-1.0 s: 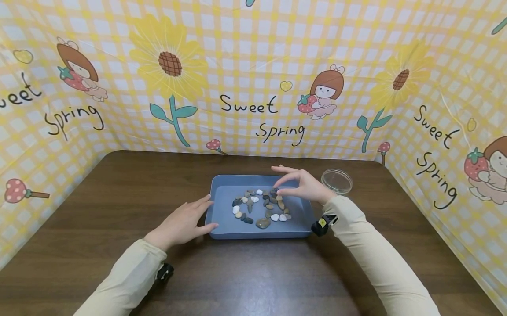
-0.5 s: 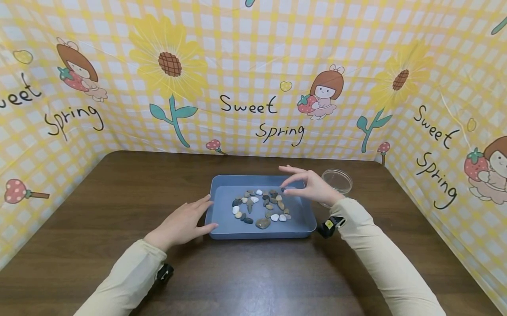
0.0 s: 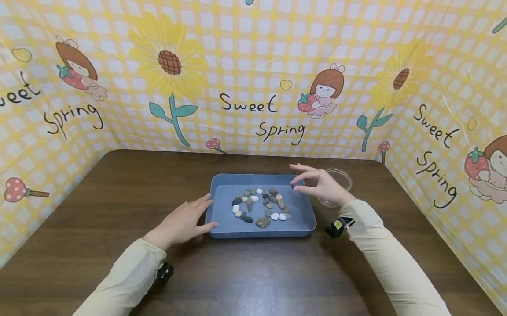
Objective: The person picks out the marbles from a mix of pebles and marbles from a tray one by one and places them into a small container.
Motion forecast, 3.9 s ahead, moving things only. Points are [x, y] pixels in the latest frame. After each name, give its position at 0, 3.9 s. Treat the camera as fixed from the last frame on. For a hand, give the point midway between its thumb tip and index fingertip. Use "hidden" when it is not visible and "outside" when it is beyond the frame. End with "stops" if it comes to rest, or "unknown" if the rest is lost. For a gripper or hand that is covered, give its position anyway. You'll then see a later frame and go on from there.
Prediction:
right hand: [284, 187] [304, 173]

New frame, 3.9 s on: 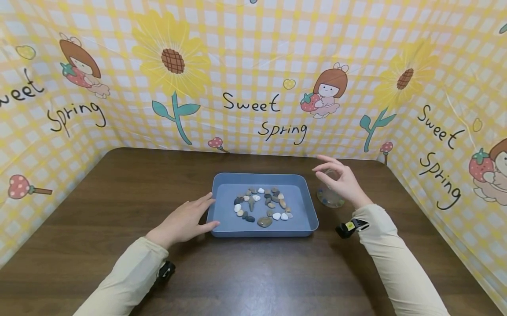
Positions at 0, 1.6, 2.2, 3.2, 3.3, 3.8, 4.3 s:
right hand: [306, 172] [248, 185] [239, 192] [233, 200] [233, 200] [233, 198] [236, 194]

